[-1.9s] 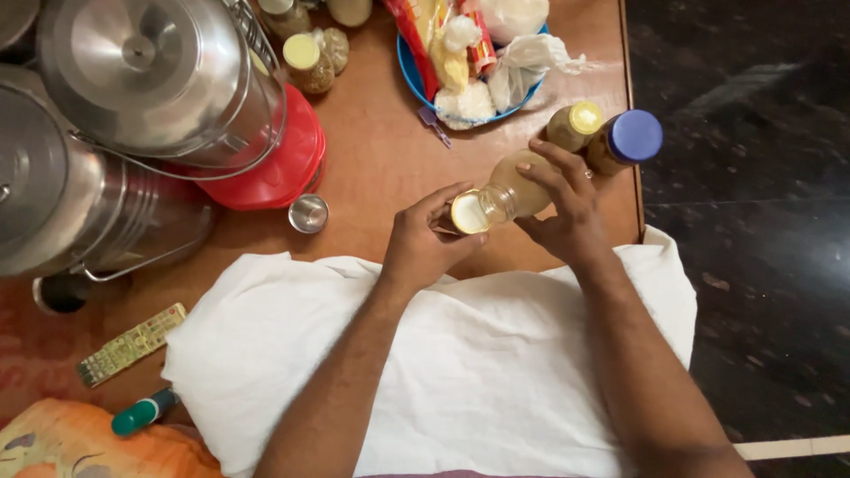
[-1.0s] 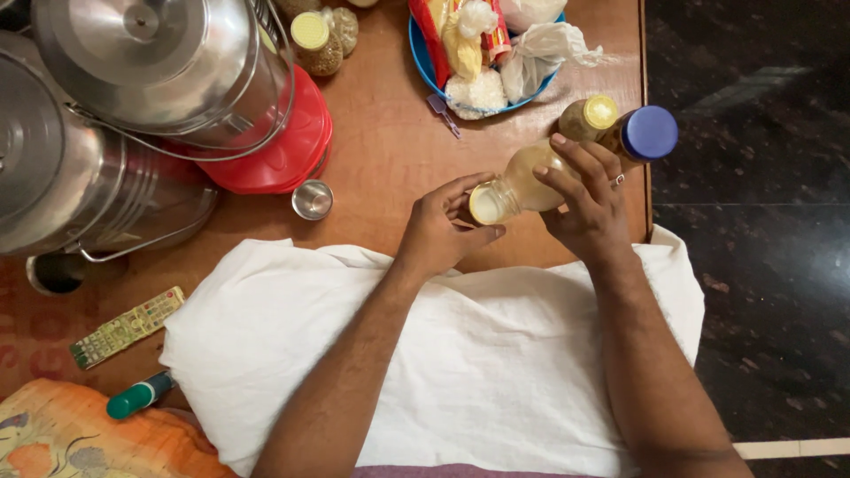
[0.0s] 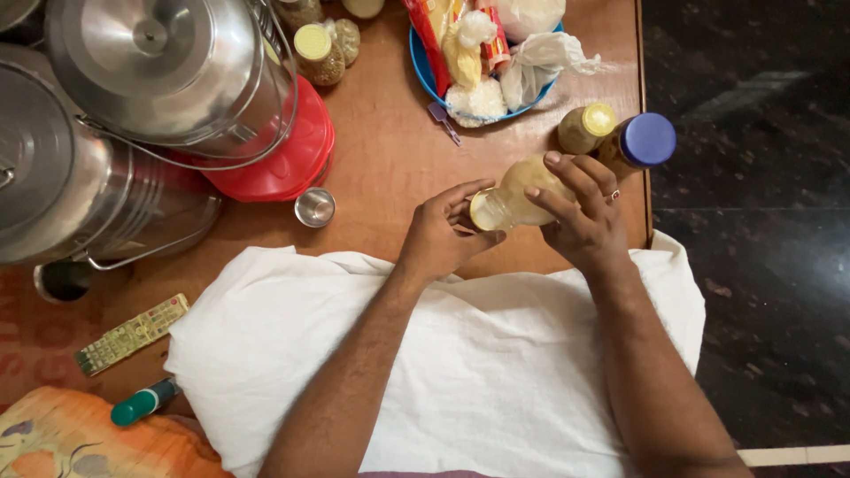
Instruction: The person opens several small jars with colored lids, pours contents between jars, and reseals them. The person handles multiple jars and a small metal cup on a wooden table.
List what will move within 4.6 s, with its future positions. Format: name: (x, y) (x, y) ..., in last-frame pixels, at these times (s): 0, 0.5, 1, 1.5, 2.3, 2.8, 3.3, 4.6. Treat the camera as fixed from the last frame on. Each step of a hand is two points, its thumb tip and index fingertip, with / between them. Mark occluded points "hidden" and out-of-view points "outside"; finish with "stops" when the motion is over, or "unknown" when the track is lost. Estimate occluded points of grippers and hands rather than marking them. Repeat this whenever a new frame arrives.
glass jar of pale powder: (526, 194) (526, 196) (523, 191) (525, 192) (560, 173) (530, 189) (500, 216) (484, 224)
yellow jar lid: (486, 211) (487, 210) (485, 208) (484, 209) (475, 195) (473, 197) (471, 203) (476, 221)
left hand: (502, 237)/(495, 182) (501, 237)/(494, 180) (499, 237)/(493, 183) (499, 237)/(492, 179) (488, 218)/(469, 167) (486, 220)/(467, 164) (478, 224)/(475, 167) (470, 244)/(496, 183)
right hand: (539, 194)/(529, 189) (530, 200)/(526, 193) (533, 201)/(522, 188) (530, 201)/(532, 182) (529, 204)/(587, 144) (513, 224)/(538, 157) (483, 252)/(491, 183) (479, 259)/(481, 190)

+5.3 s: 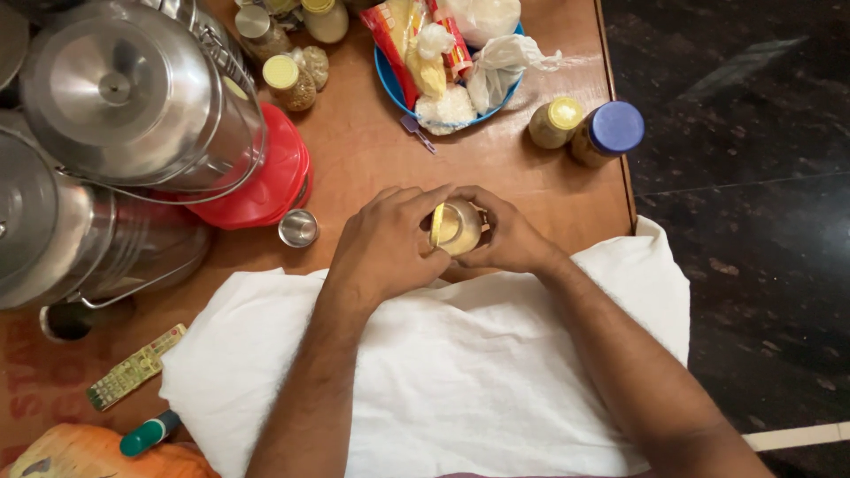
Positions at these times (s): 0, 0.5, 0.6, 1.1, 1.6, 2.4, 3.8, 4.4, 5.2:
glass jar of pale powder: (458, 227) (457, 230) (458, 230) (456, 229) (460, 226) (461, 224) (467, 217) (468, 207) (460, 211)
yellow jar lid: (437, 224) (439, 227) (439, 228) (439, 224) (448, 220) (454, 219) (462, 207) (478, 194) (475, 204)
left hand: (435, 251)/(450, 188) (433, 256)/(450, 189) (434, 256)/(449, 190) (450, 255)/(458, 187) (454, 250)/(442, 196) (462, 250)/(464, 196) (463, 241)/(462, 183) (493, 234)/(466, 160) (485, 234)/(463, 178)
right hand: (455, 260)/(449, 196) (454, 265)/(446, 199) (454, 267)/(447, 200) (454, 264)/(447, 195) (457, 263)/(449, 193) (460, 260)/(453, 190) (463, 252)/(461, 180) (467, 242)/(473, 164) (470, 231)/(461, 181)

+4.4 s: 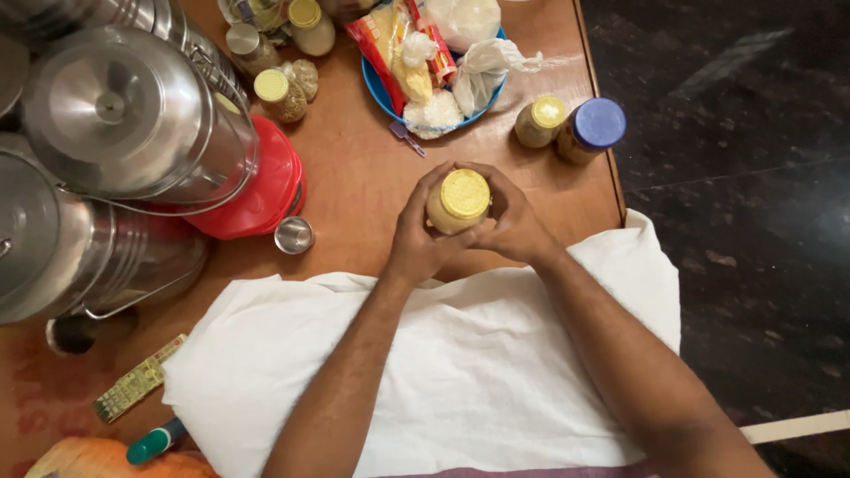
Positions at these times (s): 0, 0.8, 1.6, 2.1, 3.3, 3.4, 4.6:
yellow jar lid: (465, 193) (462, 202) (457, 197) (457, 178) (455, 202) (455, 202) (454, 211)
left hand: (481, 230)/(451, 161) (475, 231)/(451, 178) (472, 226)/(451, 179) (464, 222)/(442, 175) (472, 225)/(453, 180) (473, 225)/(454, 181) (471, 237)/(460, 182)
right hand: (457, 240)/(459, 164) (459, 228)/(447, 181) (458, 220)/(443, 176) (461, 201)/(449, 163) (469, 226)/(440, 193) (470, 226)/(439, 194) (457, 240)/(450, 196)

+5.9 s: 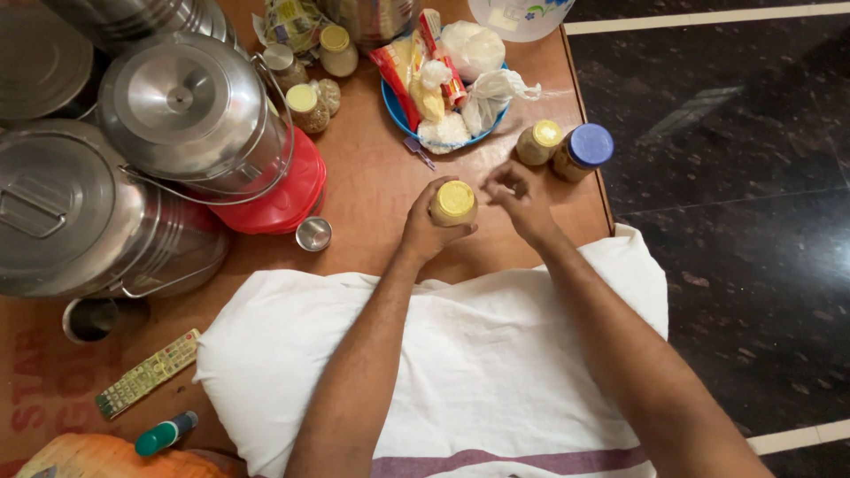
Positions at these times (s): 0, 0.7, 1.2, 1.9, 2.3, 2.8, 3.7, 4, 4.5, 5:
glass jar of pale powder: (452, 207) (464, 217) (460, 210) (430, 190) (407, 177) (459, 228) (452, 207) (469, 209) (515, 193) (528, 172)
yellow jar lid: (456, 198) (468, 211) (463, 203) (426, 178) (396, 166) (462, 224) (451, 197) (471, 203) (516, 183) (533, 163)
left hand: (474, 228)/(456, 182) (483, 240)/(469, 192) (482, 236)/(471, 190) (460, 204)/(427, 165) (437, 192)/(414, 163) (480, 248)/(477, 205) (478, 227)/(456, 176) (483, 225)/(460, 171) (519, 210)/(505, 172) (536, 186)/(524, 153)
right hand: (487, 188)/(486, 178) (450, 227)/(450, 201) (447, 232)/(447, 186) (479, 188)/(481, 178) (474, 207)/(468, 184) (455, 238)/(459, 207) (480, 221)/(484, 191) (474, 230)/(478, 182) (513, 218)/(536, 169) (539, 191)/(555, 153)

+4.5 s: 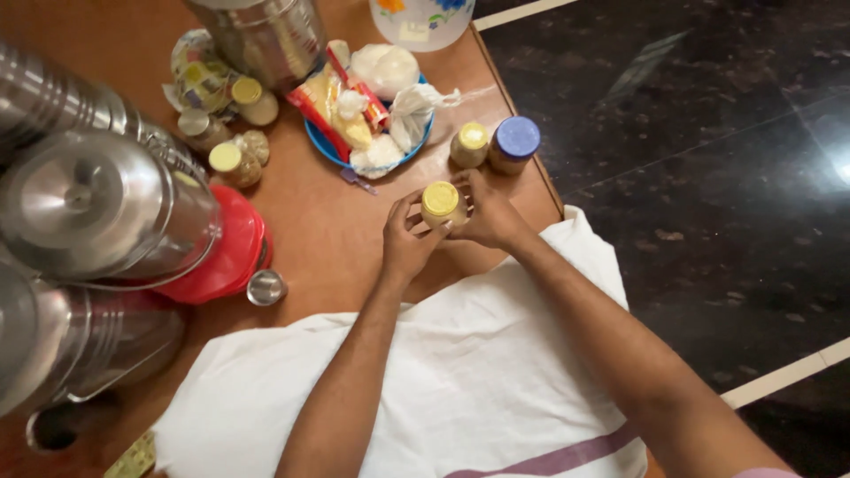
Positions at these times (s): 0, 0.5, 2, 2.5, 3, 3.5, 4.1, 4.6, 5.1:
glass jar of pale powder: (442, 207) (456, 180) (451, 149) (453, 146) (448, 151) stops
yellow jar lid: (440, 198) (459, 171) (454, 140) (455, 136) (450, 141) stops
jar with blue lid: (514, 145) (514, 145) (498, 142) (499, 136) (493, 141) stops
yellow-lidded jar of brown spice: (469, 145) (469, 145) (466, 112) stops
yellow-lidded jar of seeds: (235, 165) (235, 165) (235, 165) (235, 165) (235, 165) (235, 165) (235, 165) (239, 169) (358, 206)
left hand: (449, 223)/(426, 189) (465, 194)/(446, 163) (461, 169)/(441, 130) (463, 167)/(442, 125) (415, 202)/(408, 205) (323, 215)/(311, 199) (273, 214)/(295, 221) (251, 223)/(250, 217) (313, 204)/(338, 189)
right hand: (443, 233)/(456, 180) (471, 197)/(478, 156) (505, 169)/(519, 99) (507, 166)/(524, 93) (500, 159)/(507, 146) (350, 207)/(327, 197) (271, 195)/(267, 166) (232, 191)/(222, 147) (360, 236)/(360, 172)

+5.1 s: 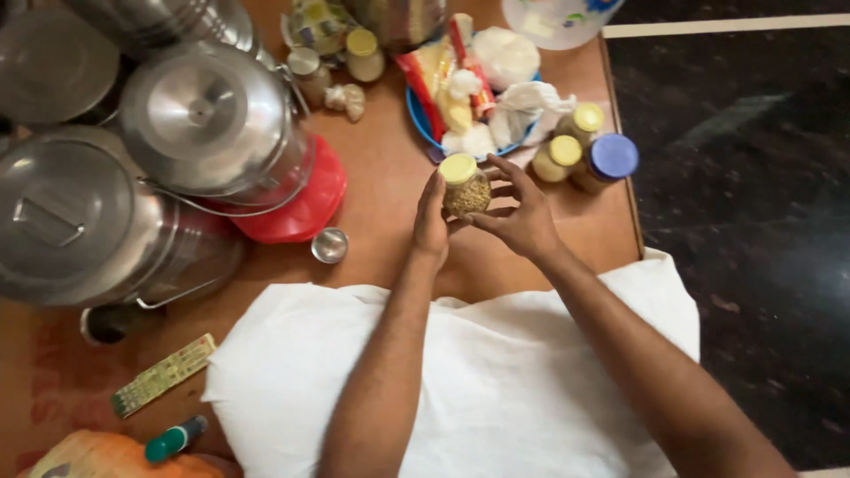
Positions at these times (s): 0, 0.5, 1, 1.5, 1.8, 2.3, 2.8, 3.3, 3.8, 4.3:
yellow-lidded jar of seeds: (465, 187) (492, 196) (490, 194) (480, 191) (478, 189) (485, 202) (501, 226) (498, 234) (498, 238) (498, 215)
left hand: (435, 175)/(455, 165) (460, 182)/(496, 178) (452, 183)/(491, 175) (436, 178)/(486, 173) (435, 179)/(484, 172) (457, 179)/(486, 181) (470, 201)/(502, 200) (481, 211)/(506, 217) (482, 214)/(509, 219) (473, 203)/(491, 197)
right hand: (471, 218)/(490, 156) (500, 233)/(534, 179) (496, 233)/(534, 181) (500, 227)/(512, 205) (505, 226)/(526, 195) (502, 234)/(525, 173) (488, 232)/(508, 205) (486, 248)/(491, 221) (490, 254)/(493, 228) (488, 237)/(499, 202)

